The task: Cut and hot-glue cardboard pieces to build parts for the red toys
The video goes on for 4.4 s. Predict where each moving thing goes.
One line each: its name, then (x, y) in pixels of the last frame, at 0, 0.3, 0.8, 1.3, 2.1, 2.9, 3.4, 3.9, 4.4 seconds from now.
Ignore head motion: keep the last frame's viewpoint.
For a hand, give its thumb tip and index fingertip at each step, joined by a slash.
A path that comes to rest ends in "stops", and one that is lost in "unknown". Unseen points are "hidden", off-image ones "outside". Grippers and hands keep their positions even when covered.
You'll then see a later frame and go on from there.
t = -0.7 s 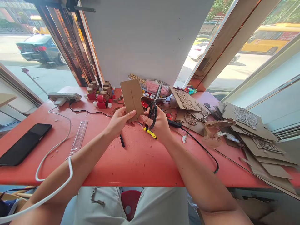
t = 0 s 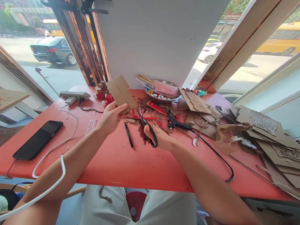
black-handled scissors: (145, 126) (141, 132) stops
brown cardboard piece: (121, 94) (123, 99) (123, 101) (122, 99) (122, 97) (120, 99) (119, 101) (123, 103) (122, 104)
left hand: (132, 105)/(128, 103) (136, 113)/(127, 115) (136, 114)/(127, 116) (135, 115)/(125, 116) (136, 116)/(125, 116) unknown
right hand: (145, 125)/(142, 132) (137, 134)/(139, 139) (137, 134)/(137, 138) (134, 134)/(136, 140) (132, 130)/(139, 140) (128, 135)/(139, 142) (127, 133)/(139, 143) stops

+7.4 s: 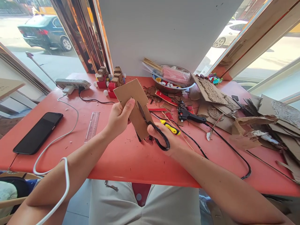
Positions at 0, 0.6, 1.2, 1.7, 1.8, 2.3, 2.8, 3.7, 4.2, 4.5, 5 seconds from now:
black-handled scissors: (153, 126) (151, 123) (159, 122) (155, 126) (155, 126) (154, 124) (153, 126) (151, 127) (152, 127) stops
brown cardboard piece: (135, 106) (134, 106) (140, 109) (125, 99) (127, 101) (136, 110) (137, 111) (137, 113) (138, 113) (141, 116) (141, 113)
left hand: (144, 97)/(128, 113) (138, 89)/(127, 109) (142, 91)/(132, 114) (124, 84)/(119, 103) (128, 86)/(120, 106) (137, 94)/(129, 115) (140, 98)/(130, 117) (145, 99)/(128, 119) (147, 98)/(129, 120) (153, 104)/(134, 120) (148, 103)/(133, 123)
right hand: (146, 125)/(149, 137) (146, 126)/(144, 121) (151, 129)/(147, 113) (144, 130)/(148, 128) (142, 131)/(148, 127) (145, 129)/(145, 130) (148, 128)/(146, 133) (144, 124)/(146, 139) (143, 124)/(146, 139) (140, 123)/(146, 138) (138, 126)/(148, 135)

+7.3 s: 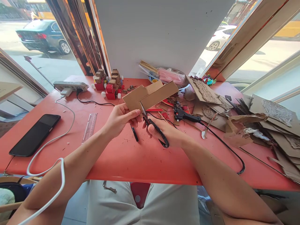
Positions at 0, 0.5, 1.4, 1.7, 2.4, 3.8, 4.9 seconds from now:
black-handled scissors: (151, 124) (148, 127) (149, 125) (149, 125) (174, 113) (220, 93) (168, 108)
brown cardboard piece: (146, 96) (146, 96) (148, 98) (147, 98) (138, 91) (71, 71) hidden
narrow cardboard strip: hidden hidden hidden hidden hidden (186, 81) (142, 120)
left hand: (150, 112)/(136, 116) (149, 113)/(135, 116) (153, 116)/(137, 120) (151, 115)/(136, 119) (140, 107)/(129, 109) (66, 70)/(79, 91) (153, 123)/(144, 125)
right hand: (147, 126)/(145, 130) (136, 122)/(149, 131) (134, 122)/(149, 134) (135, 123)/(149, 132) (158, 117)/(170, 124) (193, 87)/(203, 90) (147, 110)/(156, 113)

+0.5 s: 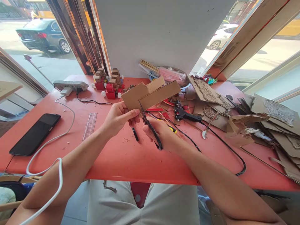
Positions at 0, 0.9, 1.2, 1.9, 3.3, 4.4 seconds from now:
black-handled scissors: (149, 126) (150, 124) (150, 124) (175, 112) (222, 92) (169, 107)
brown cardboard piece: (146, 95) (148, 98) (148, 97) (138, 90) (71, 70) hidden
narrow cardboard strip: hidden hidden hidden hidden (187, 81) (143, 119)
left hand: (150, 112)/(135, 115) (153, 115)/(138, 119) (152, 115)/(137, 119) (141, 106)/(129, 108) (66, 68)/(79, 90) (154, 123)/(144, 125)
right hand: (137, 122)/(149, 131) (135, 122)/(149, 133) (135, 122)/(150, 132) (159, 117)/(171, 124) (194, 86)/(204, 89) (148, 110)/(157, 113)

